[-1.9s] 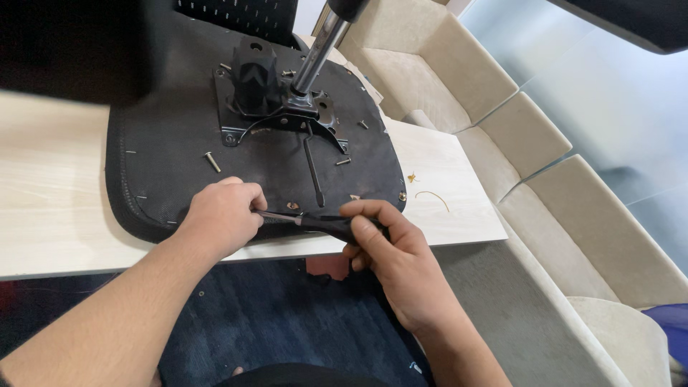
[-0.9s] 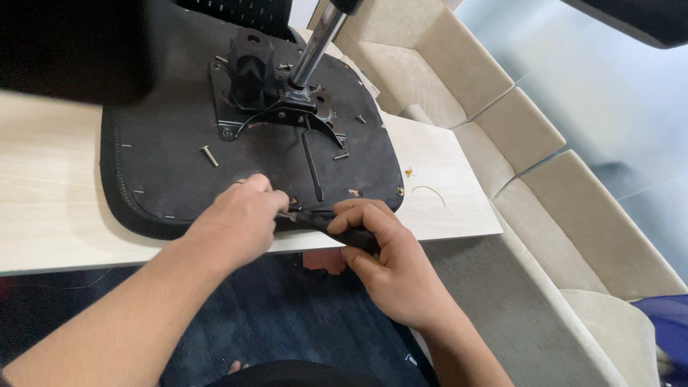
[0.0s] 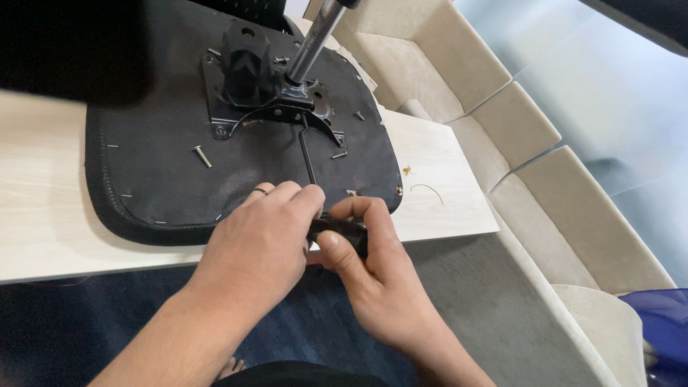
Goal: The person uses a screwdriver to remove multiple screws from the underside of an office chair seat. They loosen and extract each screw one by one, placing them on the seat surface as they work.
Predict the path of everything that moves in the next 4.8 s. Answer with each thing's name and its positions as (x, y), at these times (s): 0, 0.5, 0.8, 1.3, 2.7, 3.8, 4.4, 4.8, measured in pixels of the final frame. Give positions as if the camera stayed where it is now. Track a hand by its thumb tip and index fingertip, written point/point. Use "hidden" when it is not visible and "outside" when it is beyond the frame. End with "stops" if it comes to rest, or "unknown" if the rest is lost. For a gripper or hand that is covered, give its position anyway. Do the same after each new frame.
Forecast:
black-handled screwdriver: (315, 228) (314, 228) (305, 233) (300, 236) (304, 209) (299, 170) (289, 172) (290, 168)
left hand: (309, 239)/(311, 216) (302, 222)/(300, 204) (292, 248)/(298, 229) (305, 244)/(301, 224) (298, 219)/(305, 193) (304, 193)/(288, 174) (300, 193)/(290, 171) (298, 185)/(288, 161)
right hand: (327, 237)/(335, 220) (315, 248)/(318, 223) (308, 266)/(307, 251) (299, 265)/(300, 252) (303, 224)/(307, 196) (317, 172)/(326, 130) (313, 160)/(320, 126) (313, 166)/(318, 124)

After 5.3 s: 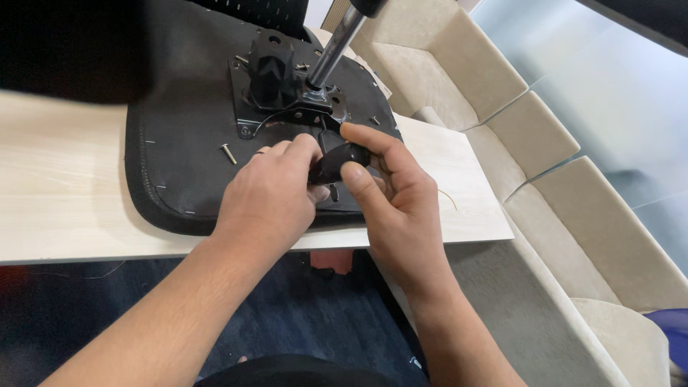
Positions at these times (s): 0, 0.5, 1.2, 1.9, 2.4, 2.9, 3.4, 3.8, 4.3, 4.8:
black-handled screwdriver: (319, 172) (315, 175) (312, 186) (309, 194) (319, 196) (314, 199) (317, 195) (317, 201) (312, 197) (318, 193)
left hand: (322, 191)/(310, 167) (326, 198)/(308, 175) (318, 197)/(322, 164) (319, 212)/(300, 183) (325, 217)/(315, 194) (326, 215)/(308, 193) (325, 210)/(315, 192) (322, 219)/(315, 195) (320, 213)/(309, 186) (313, 207)/(311, 191)
right hand: (347, 171)/(345, 134) (333, 164)/(334, 138) (325, 185)/(313, 167) (336, 197)/(331, 177) (345, 208)/(352, 198) (343, 203)/(347, 199) (349, 210)/(354, 199) (338, 203)/(346, 196) (343, 199)/(348, 200) (342, 184)/(346, 192)

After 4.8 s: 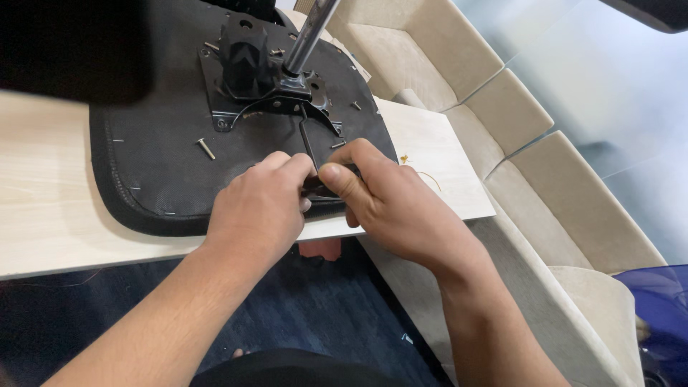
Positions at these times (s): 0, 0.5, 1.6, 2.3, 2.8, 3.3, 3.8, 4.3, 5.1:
black-handled screwdriver: (310, 185) (312, 184) (352, 206) (333, 228) (321, 232) (302, 254) (293, 251) (292, 239) (296, 205)
left hand: (305, 199)/(302, 182) (308, 193)/(307, 175) (202, 196)/(157, 171) (240, 212)/(234, 211) (243, 214)/(240, 207) (254, 231)/(262, 216) (270, 249)/(286, 227) (281, 240)/(283, 226) (286, 212)/(295, 201)
right hand: (334, 174)/(338, 182) (340, 178)/(346, 180) (387, 219)/(390, 211) (372, 243)/(377, 235) (358, 253)/(362, 247) (333, 309)/(333, 301) (309, 269)/(307, 250) (303, 255)/(312, 238) (298, 223)/(308, 188)

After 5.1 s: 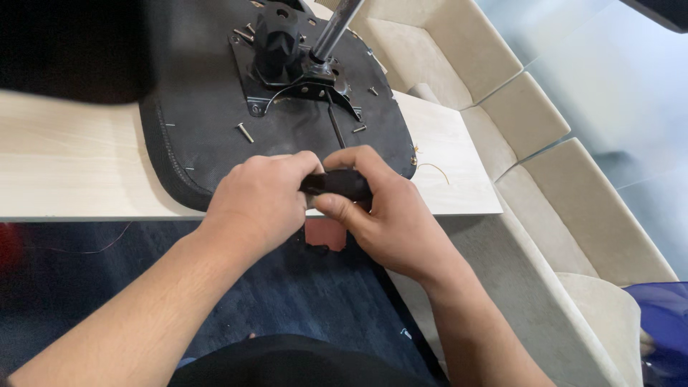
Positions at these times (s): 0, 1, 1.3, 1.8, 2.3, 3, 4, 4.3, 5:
black-handled screwdriver: (312, 184) (303, 164) (300, 158) (290, 159) stops
left hand: (301, 191)/(310, 181) (315, 182)/(312, 167) (310, 177)/(312, 155) (306, 173)/(302, 158) (304, 169)/(308, 147) (305, 170)/(299, 154) (305, 174)/(294, 162) (304, 174)/(297, 155) (315, 175)/(306, 159)
right hand: (316, 198)/(326, 166) (332, 162)/(334, 163) (310, 150)/(304, 125) (290, 135)/(292, 118) (300, 157)/(299, 138) (317, 158)/(318, 143) (293, 155)/(289, 134) (310, 158)/(322, 148) (311, 155)/(298, 126)

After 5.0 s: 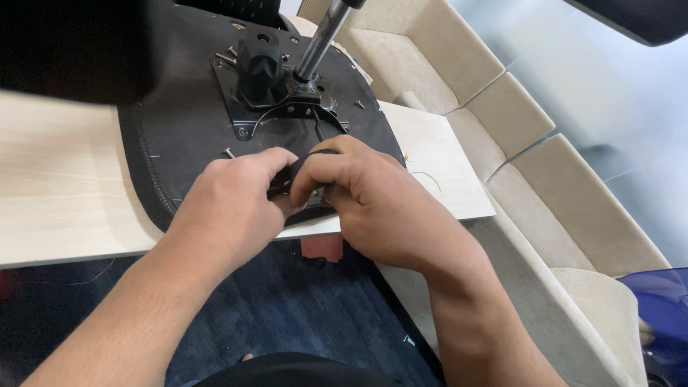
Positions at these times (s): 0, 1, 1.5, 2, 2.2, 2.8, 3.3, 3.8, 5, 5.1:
black-handled screwdriver: (279, 183) (284, 183) (282, 177) (281, 173) (283, 179) (279, 168) (271, 173) (272, 184) (282, 263) (273, 274)
left hand: (306, 199)/(295, 182) (293, 197)/(280, 188) (284, 193)/(277, 177) (290, 190)/(279, 174) (293, 192)/(281, 176) (283, 183)/(277, 165) (290, 186)/(271, 169) (286, 186)/(284, 180) (214, 208)/(220, 212) (216, 208)/(218, 211)
right hand: (299, 184)/(284, 153) (286, 183)/(279, 162) (306, 164)/(311, 156) (304, 153)/(308, 157) (285, 184)/(275, 165) (299, 145)/(300, 136) (289, 154)/(297, 142) (273, 167)/(279, 137) (307, 291)/(304, 294) (291, 302)/(289, 316)

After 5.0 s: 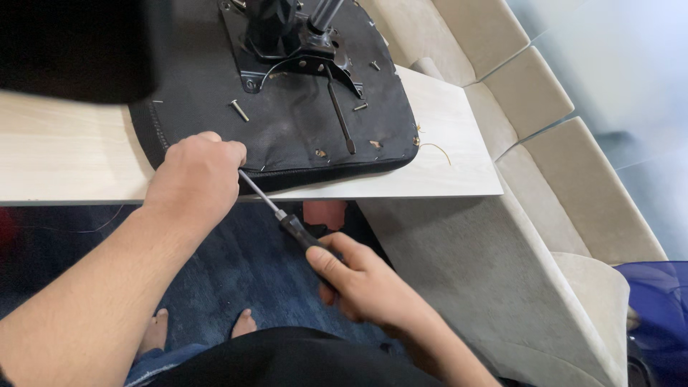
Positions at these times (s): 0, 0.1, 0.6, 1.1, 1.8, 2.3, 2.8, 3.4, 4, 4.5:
black-handled screwdriver: (291, 225) (282, 235) (291, 210) (290, 204) (288, 207) (288, 210) (292, 208) (299, 207) (300, 206) (305, 197)
left hand: (228, 162)/(232, 167) (230, 163)/(231, 167) (232, 160)/(235, 163) (230, 165)/(233, 162) (282, 176)/(294, 198) (287, 181)/(296, 201) (287, 180)/(299, 195) (291, 184)/(305, 208) (302, 177)/(313, 196) (298, 179)/(309, 198)
right hand: (315, 253)/(310, 257) (298, 262)/(294, 276) (293, 249)/(303, 218) (305, 253)/(300, 208) (305, 249)/(299, 202) (300, 249)/(295, 210) (299, 233)/(296, 212) (311, 240)/(319, 206) (312, 239)/(312, 204) (306, 221)/(324, 188)

